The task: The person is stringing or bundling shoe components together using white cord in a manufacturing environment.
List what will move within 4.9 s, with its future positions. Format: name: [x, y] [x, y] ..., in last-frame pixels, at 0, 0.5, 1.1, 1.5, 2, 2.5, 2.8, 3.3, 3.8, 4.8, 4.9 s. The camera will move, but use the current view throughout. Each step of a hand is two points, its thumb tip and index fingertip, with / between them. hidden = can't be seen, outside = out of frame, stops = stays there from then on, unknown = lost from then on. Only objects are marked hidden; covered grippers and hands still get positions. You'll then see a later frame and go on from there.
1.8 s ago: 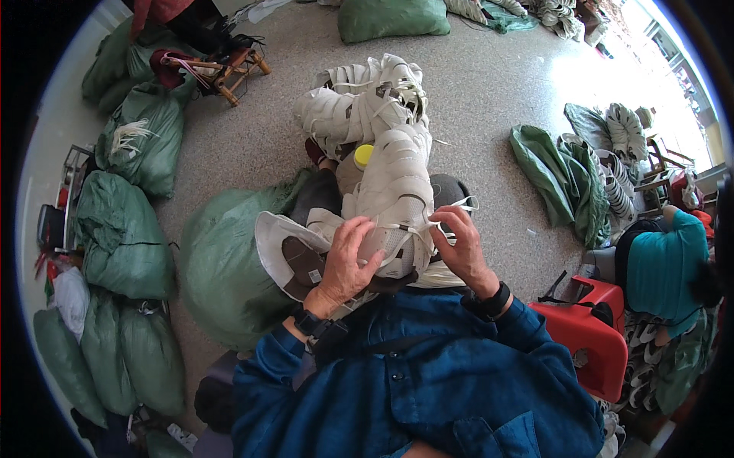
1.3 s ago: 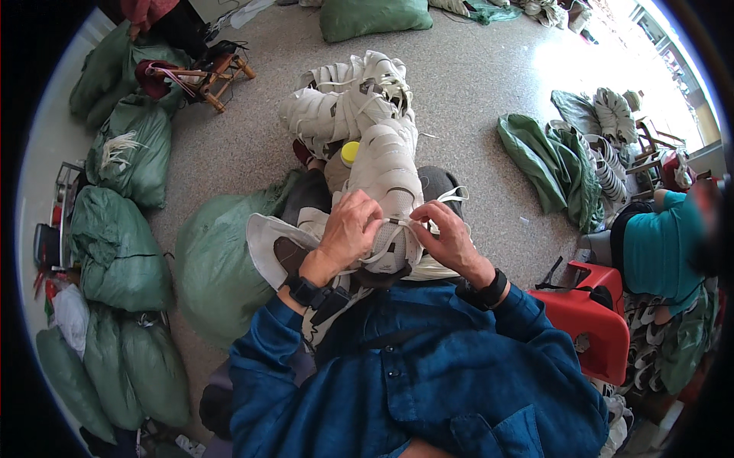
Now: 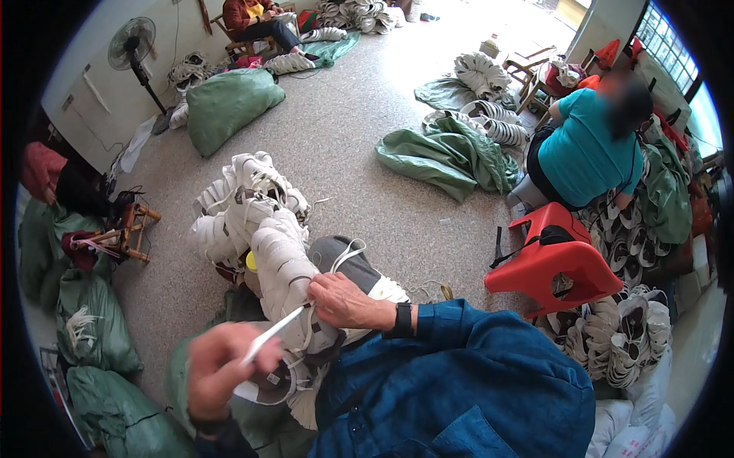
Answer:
white shoelace: [279, 326] [261, 325] [298, 266] [325, 273] [325, 281] [323, 286] [331, 279] [334, 274] [334, 272] [319, 298] [326, 294]
left hand: [251, 359]/[251, 361] [205, 361]/[212, 346] [288, 323]/[295, 321] [285, 304]/[287, 302] [291, 300]/[290, 299] [311, 308]/[303, 296] [310, 307]/[296, 287] [296, 313]/[292, 307] [295, 309]/[292, 306] [295, 317]/[285, 310] [296, 317]/[285, 309]
right hand: [322, 306]/[313, 295] [307, 310]/[307, 304] [297, 203]/[288, 202] [373, 218]/[368, 221] [360, 265]/[357, 262] [330, 315]/[318, 309] [322, 315]/[317, 309] [303, 318]/[306, 310] [306, 309]/[310, 305] [386, 334]/[397, 335] [409, 318]/[419, 314]

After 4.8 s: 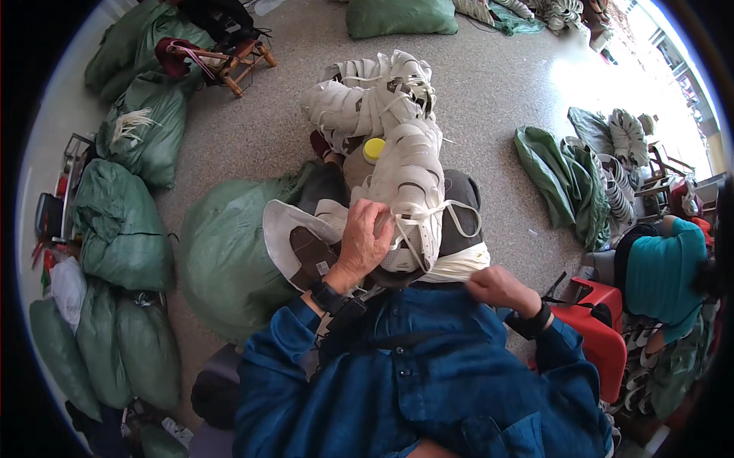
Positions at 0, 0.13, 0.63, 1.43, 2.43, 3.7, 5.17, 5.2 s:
white shoelace: [422, 220] [422, 220] [424, 218] [417, 230] [414, 220] [429, 240] [420, 221] [422, 221]
white shoe upper: [407, 240] [407, 238] [409, 238] [400, 245] [400, 245] [400, 245] [381, 238] [382, 238]
left hand: [390, 222]/[386, 209] [392, 222]/[387, 208] [392, 240]/[392, 234] [379, 247]/[384, 238] [400, 256]/[396, 248] [426, 284]/[428, 272] [432, 267]/[430, 263] [431, 266]/[429, 263]
right hand: [459, 292]/[463, 299] [478, 292]/[486, 295] [514, 230]/[506, 215] [432, 238]/[430, 233] [403, 265]/[402, 254] [526, 215]/[520, 221] [397, 174]/[387, 167] [395, 169]/[383, 160]

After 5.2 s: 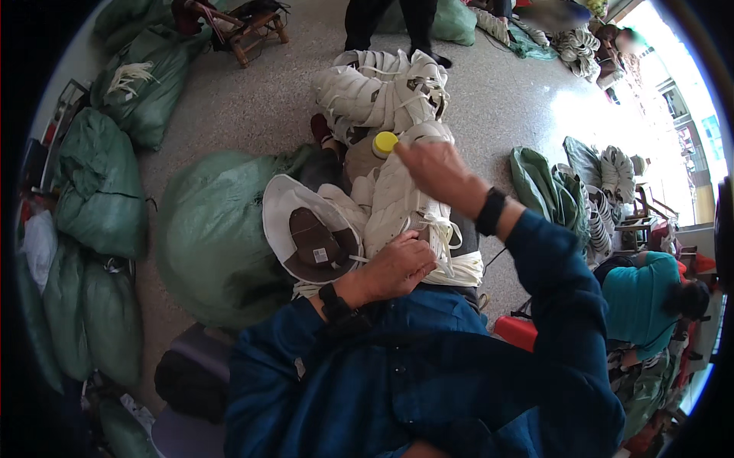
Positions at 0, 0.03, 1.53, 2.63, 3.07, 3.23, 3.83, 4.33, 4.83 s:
white shoelace: [429, 221] [430, 222] [441, 234] [442, 238] [438, 236] [438, 235] [428, 270] [429, 244] [433, 237]
left hand: [434, 268]/[432, 264] [433, 268]/[432, 264] [424, 282]/[425, 280] [426, 282]/[427, 280] [425, 282]/[425, 279] [426, 283]/[425, 280] [407, 328]/[408, 343] [418, 292]/[414, 293] [428, 279]/[428, 273]
right hand: [412, 172]/[404, 162] [410, 165]/[400, 155] [491, 259]/[484, 254] [470, 279]/[465, 273] [468, 256]/[458, 252] [477, 244]/[473, 238] [423, 195]/[416, 187] [421, 214]/[422, 210] [385, 200]/[388, 196]

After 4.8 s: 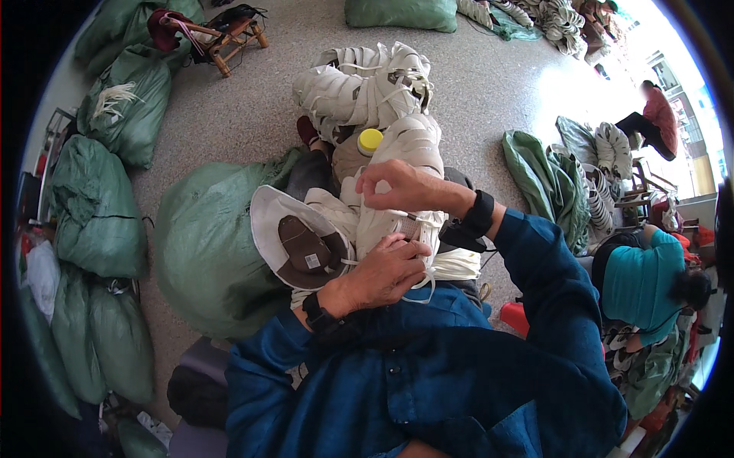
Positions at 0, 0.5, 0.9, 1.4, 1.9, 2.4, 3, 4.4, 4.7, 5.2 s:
white shoelace: [422, 235] [418, 228] [422, 229] [414, 230] [425, 232] [420, 225] [408, 255] [403, 239] [421, 242] [442, 247]
left hand: [421, 278]/[420, 271] [418, 279]/[418, 274] [417, 280]/[416, 274] [416, 279]/[417, 273] [418, 280]/[418, 274] [417, 279]/[417, 273] [385, 280]/[397, 299] [407, 288]/[402, 287] [431, 281]/[424, 277] [432, 278]/[426, 279]
right hand: [370, 202]/[372, 197] [429, 229]/[429, 218] [444, 249]/[445, 242] [427, 234]/[423, 228] [445, 246]/[445, 239] [444, 230]/[443, 224] [421, 231]/[428, 222] [418, 232]/[401, 218] [444, 287]/[432, 286] [426, 189]/[433, 172]

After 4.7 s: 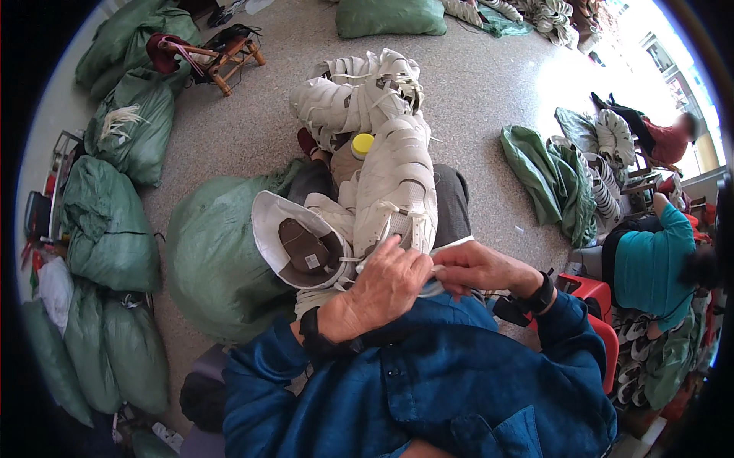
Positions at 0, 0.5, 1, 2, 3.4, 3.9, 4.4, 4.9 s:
white shoelace: [413, 235] [433, 237] [407, 250] [407, 253] [414, 229] [409, 224] [408, 220] [407, 218]
left hand: [425, 273]/[418, 269] [423, 267]/[420, 271] [385, 274]/[392, 295] [404, 305]/[404, 297] [417, 278]/[422, 268] [410, 276]/[415, 266] stops
right hand: [437, 277]/[427, 278] [417, 185]/[424, 168] [386, 182]/[401, 166] [434, 216]/[428, 197] [421, 211]/[415, 201] [421, 224]/[411, 209] [432, 219]/[427, 203] [422, 221]/[417, 212]

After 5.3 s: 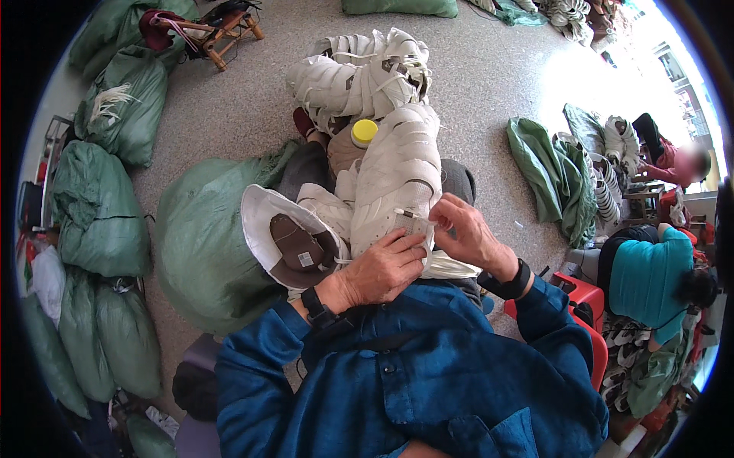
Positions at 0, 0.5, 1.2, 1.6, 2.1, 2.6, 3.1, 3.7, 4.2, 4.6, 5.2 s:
white shoelace: [414, 218] [415, 215] [416, 230] [414, 241] [391, 260] [376, 298] [381, 301] [426, 254] [465, 258] [419, 124] [430, 39]
white shoe upper: [390, 230] [392, 229] [393, 234] [393, 234] [394, 239] [394, 239] [401, 245] [393, 244] [401, 257] [390, 232] [409, 259]
left hand: [413, 276]/[419, 266] [413, 276]/[420, 264] [411, 288]/[412, 279] [406, 286]/[406, 278] [357, 256]/[373, 276] [346, 304]/[352, 327] [360, 312]/[371, 336] [383, 198]/[421, 228] [489, 186]/[480, 210] [603, 31]/[581, 98] unknown
right hand: [443, 226]/[436, 218] [438, 211]/[438, 203] [426, 233]/[435, 227] [432, 228]/[434, 217] [395, 178]/[409, 158] [393, 173]/[405, 160] [411, 174]/[421, 155] [393, 218]/[389, 183] [378, 210]/[382, 168] [372, 207]/[369, 202] [391, 203]/[380, 191]

